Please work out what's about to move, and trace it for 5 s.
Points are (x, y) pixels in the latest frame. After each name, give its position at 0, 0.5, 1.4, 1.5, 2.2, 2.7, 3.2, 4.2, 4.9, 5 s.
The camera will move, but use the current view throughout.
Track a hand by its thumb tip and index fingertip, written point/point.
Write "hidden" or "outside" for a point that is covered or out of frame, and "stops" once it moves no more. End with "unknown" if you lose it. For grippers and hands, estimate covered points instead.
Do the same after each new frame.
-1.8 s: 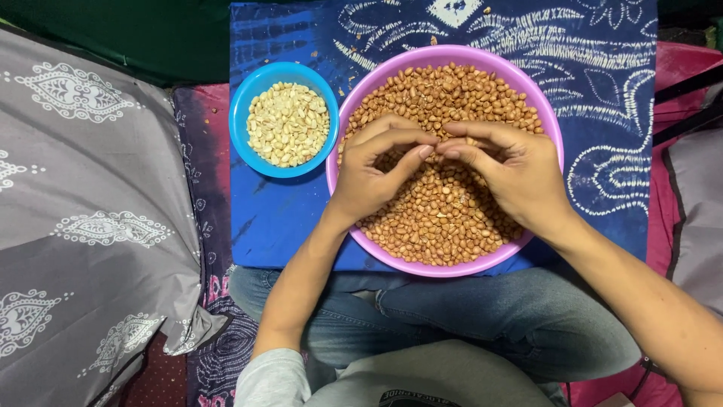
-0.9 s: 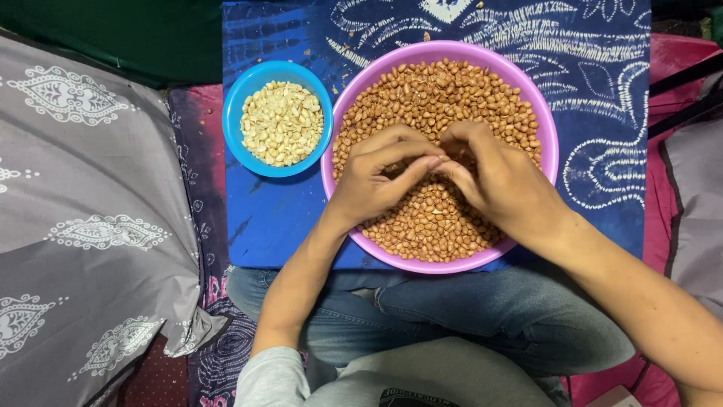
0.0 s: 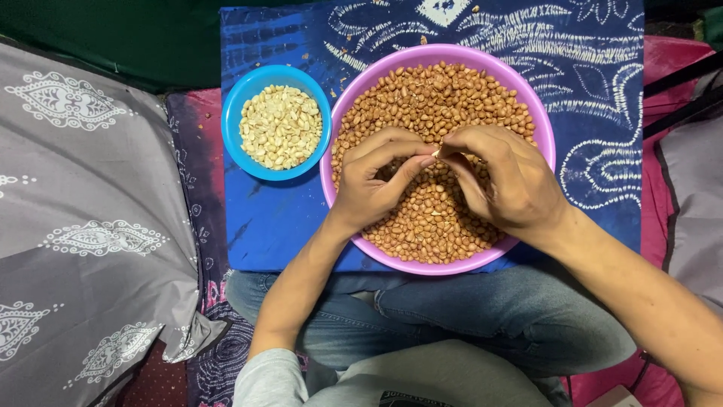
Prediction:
left hand: (427, 155)/(433, 151) (428, 169)/(430, 158) (425, 164)/(422, 153) (424, 160)/(425, 151) (426, 156)/(432, 148) (418, 157)/(426, 150) (419, 155)/(427, 149) (418, 162)/(421, 161) (413, 160)/(418, 157) (416, 161)/(423, 155)
right hand: (452, 154)/(453, 132) (450, 163)/(449, 145) (452, 150)/(443, 146) (449, 151)/(441, 145) (441, 156)/(440, 144) (445, 153)/(443, 147) (439, 158)/(439, 150) (448, 156)/(440, 163) (448, 153)/(441, 150) (438, 156)/(439, 152)

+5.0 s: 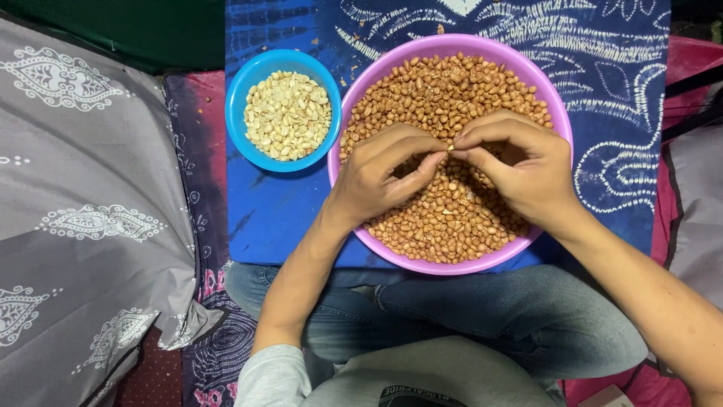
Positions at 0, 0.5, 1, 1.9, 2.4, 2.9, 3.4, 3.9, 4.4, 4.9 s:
peanut: (450, 148) (447, 150) (450, 142) (446, 147) (445, 157) (448, 166) stops
left hand: (436, 154)/(444, 149) (437, 158)/(443, 148) (437, 151)/(444, 141) (440, 151)/(449, 145) (429, 152)/(443, 147) (435, 165)/(444, 159) (434, 170)/(445, 168) (434, 171)/(444, 169) (435, 164)/(444, 160) (440, 164)/(446, 163)
right hand: (457, 150)/(459, 146) (462, 155)/(453, 145) (463, 148)/(453, 134) (457, 152)/(453, 147) (461, 159)/(457, 158) (460, 163)/(460, 162) (460, 167)/(474, 149) (463, 171)/(465, 138) (463, 168)/(475, 137) (466, 168)/(471, 146)

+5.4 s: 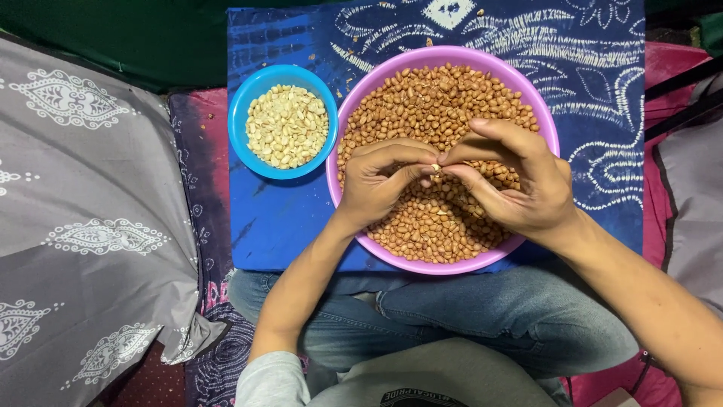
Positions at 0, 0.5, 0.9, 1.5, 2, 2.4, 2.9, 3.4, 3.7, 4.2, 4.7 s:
peanut: (436, 167) (439, 166) (443, 168) (448, 168) (457, 171) (461, 155) (450, 141) (446, 159) (448, 158) (451, 151) (449, 158)
left hand: (430, 163)/(434, 160) (434, 159)/(440, 157) (433, 160)/(440, 160) (436, 164)/(440, 161) (449, 160)/(452, 160) (450, 156)/(457, 150) (440, 138)/(446, 132) (432, 153)/(441, 154) (433, 150)/(440, 153) (439, 151)/(450, 146) (440, 155)/(445, 151)
right hand: (458, 160)/(476, 119) (449, 165)/(465, 140) (452, 158)/(469, 158) (455, 155)/(480, 157) (467, 148)/(475, 131) (473, 145)/(471, 139) (461, 137)/(460, 117) (454, 155)/(456, 119) (457, 154)/(455, 118) (465, 148)/(480, 113) (461, 160)/(471, 126)

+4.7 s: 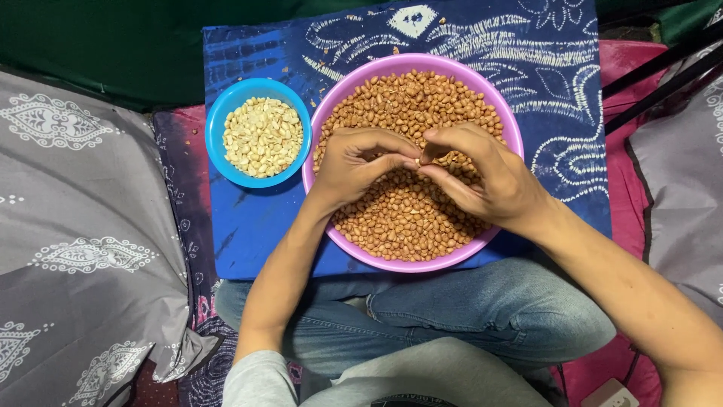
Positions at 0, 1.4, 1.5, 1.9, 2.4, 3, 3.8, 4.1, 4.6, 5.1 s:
right hand: (429, 164)/(431, 130) (433, 169)/(433, 135) (434, 167)/(433, 133) (441, 148)/(449, 109) (441, 161)/(435, 132) (437, 159)/(436, 139) (434, 153)/(441, 128) (434, 151)/(440, 116) (435, 151)/(442, 118) (432, 154)/(451, 140)

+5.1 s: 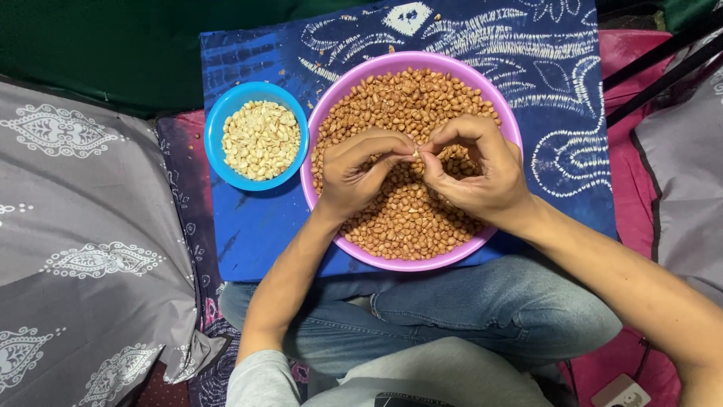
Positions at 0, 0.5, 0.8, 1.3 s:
peanut: (416, 154) (411, 159) (403, 138) (409, 149)
left hand: (408, 149)/(411, 149) (405, 155)/(405, 153) (397, 138)/(397, 129) (402, 151)/(405, 142)
right hand: (425, 151)/(442, 137) (433, 152)/(459, 134) (433, 146)/(423, 142) (417, 150)/(411, 142)

